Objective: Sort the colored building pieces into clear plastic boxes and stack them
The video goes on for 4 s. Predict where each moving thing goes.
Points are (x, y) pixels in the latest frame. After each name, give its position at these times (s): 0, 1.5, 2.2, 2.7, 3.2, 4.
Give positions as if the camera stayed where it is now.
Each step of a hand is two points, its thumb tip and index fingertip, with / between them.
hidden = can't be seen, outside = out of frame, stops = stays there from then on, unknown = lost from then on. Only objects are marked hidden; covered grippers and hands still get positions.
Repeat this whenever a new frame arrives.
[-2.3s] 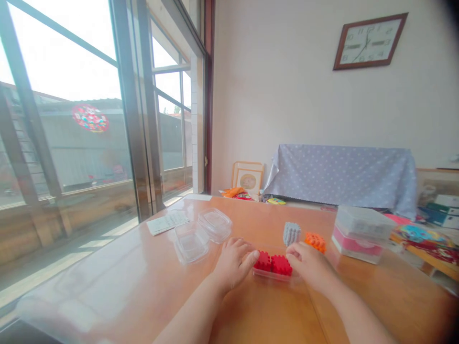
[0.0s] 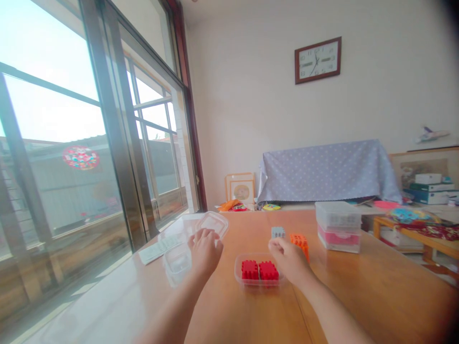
clear plastic lid: (209, 226) (259, 264) stops
left hand: (217, 242)/(220, 240) (238, 254)/(237, 261) (238, 260)/(235, 264) (239, 260)/(237, 264) unknown
right hand: (271, 245)/(269, 246) (277, 251)/(275, 254) (276, 253)/(274, 257) (276, 253)/(274, 261) stops

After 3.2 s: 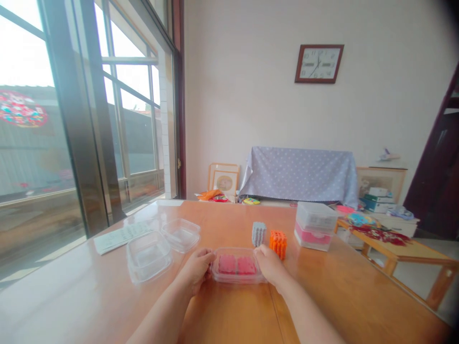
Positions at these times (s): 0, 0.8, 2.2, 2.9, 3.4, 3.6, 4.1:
clear plastic box: (237, 271) (235, 271) (308, 295) (335, 268) (328, 257) (328, 261) (328, 261)
clear plastic lid: (237, 263) (236, 263) (310, 286) (338, 261) (329, 252) stops
red building pieces: (236, 266) (236, 265) (303, 289) (327, 263) (321, 255) (321, 260) (321, 260)
right hand: (256, 250)/(254, 257) (257, 250)/(256, 256) (305, 305)/(297, 301) (337, 272)/(326, 271) (327, 271)/(323, 254) (322, 270)/(317, 257) (297, 271)/(290, 264)

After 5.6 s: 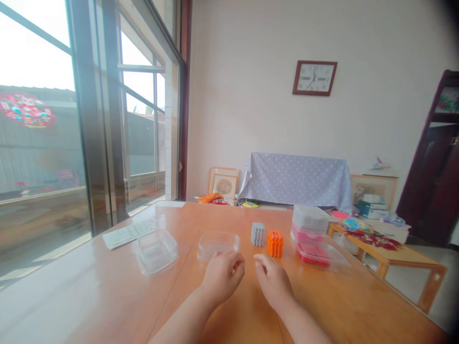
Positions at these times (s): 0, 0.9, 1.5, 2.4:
clear plastic box: (219, 247) (227, 250) (246, 249) (243, 255)
clear plastic lid: (219, 243) (224, 246) (218, 243) (210, 239)
left hand: (240, 266)/(243, 265) (217, 253)/(221, 249) (222, 255)/(227, 250) (225, 267)/(223, 260)
right hand: (260, 264)/(254, 258) (257, 266)/(253, 254) (258, 265)/(257, 267) (263, 271)/(261, 274)

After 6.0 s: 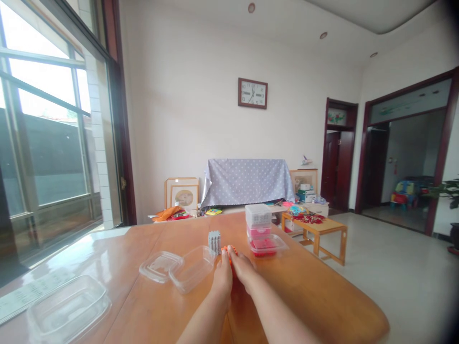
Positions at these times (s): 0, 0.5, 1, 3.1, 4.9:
clear plastic box: (193, 269) (193, 269) (193, 269) (188, 293) (192, 296)
stack of orange building pieces: (229, 253) (203, 274) (164, 306) hidden hidden

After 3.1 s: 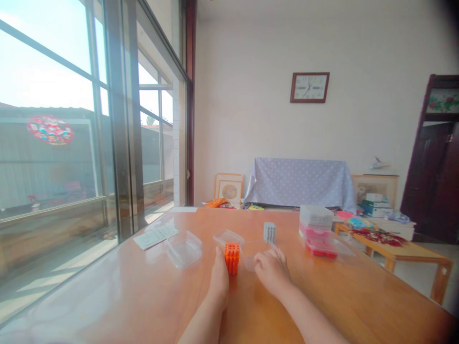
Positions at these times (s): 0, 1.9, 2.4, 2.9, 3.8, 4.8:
right hand: (262, 263)/(257, 265) (280, 257)/(279, 258) (279, 255)/(278, 258) (279, 256)/(277, 259) (239, 250)/(235, 236) (251, 258)/(247, 250)

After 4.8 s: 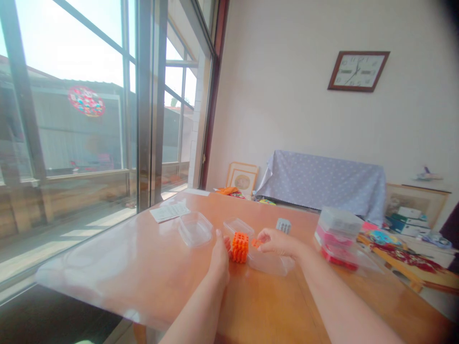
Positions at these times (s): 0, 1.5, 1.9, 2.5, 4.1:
orange building piece: (256, 244) (255, 259) stops
orange building piece: hidden (243, 237) (256, 249) (255, 255) (255, 255)
right hand: (262, 250)/(258, 242) (248, 245)/(243, 229) (263, 253)/(257, 242) (263, 255)/(261, 255) (259, 249)/(255, 240)

